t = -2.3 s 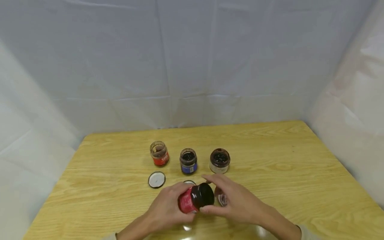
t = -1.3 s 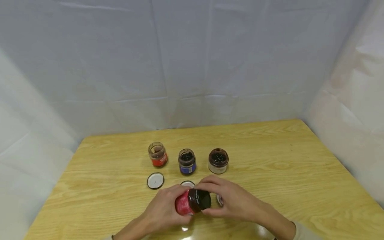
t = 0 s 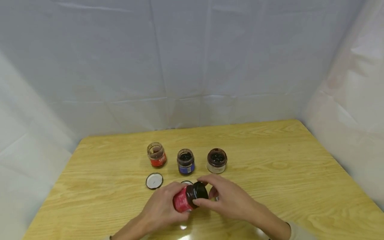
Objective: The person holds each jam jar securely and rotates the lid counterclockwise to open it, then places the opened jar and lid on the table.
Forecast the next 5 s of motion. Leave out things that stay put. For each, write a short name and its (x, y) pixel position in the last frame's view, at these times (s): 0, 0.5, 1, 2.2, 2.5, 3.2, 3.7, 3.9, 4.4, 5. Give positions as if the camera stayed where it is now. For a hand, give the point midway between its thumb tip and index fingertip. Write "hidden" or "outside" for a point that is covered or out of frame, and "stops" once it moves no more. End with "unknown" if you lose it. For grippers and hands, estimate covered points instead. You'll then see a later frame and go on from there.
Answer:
jam jar with a pink-red label: (187, 199) (185, 201) (184, 202) (181, 204) (181, 204) (185, 201) (193, 194) (197, 192) (214, 189) (228, 179)
deep black lid with a white lining: (200, 192) (199, 195) (199, 196) (199, 200) (199, 200) (211, 192) (230, 184) (240, 183) (254, 183) (261, 184)
left hand: (185, 198) (184, 199) (183, 201) (181, 203) (180, 203) (183, 200) (190, 193) (195, 191) (212, 188) (226, 178)
right hand: (191, 188) (189, 192) (187, 194) (189, 200) (189, 200) (200, 191) (221, 183) (229, 182) (243, 182) (249, 182)

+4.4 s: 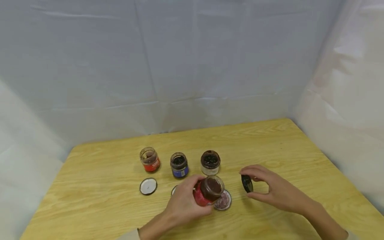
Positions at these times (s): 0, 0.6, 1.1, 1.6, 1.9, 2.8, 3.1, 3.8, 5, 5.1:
jam jar with a pink-red label: (208, 191) (222, 180) (234, 171) (240, 167) (243, 168) (244, 162) (242, 160) stops
deep black lid with a white lining: (247, 183) (254, 184) (255, 185) (258, 186) (260, 187) (262, 187) (261, 187) stops
left hand: (205, 190) (219, 179) (231, 170) (234, 167) (236, 167) (237, 162) (236, 161) (237, 158) (237, 170) (236, 175)
right hand: (236, 182) (242, 182) (243, 182) (247, 184) (249, 185) stops

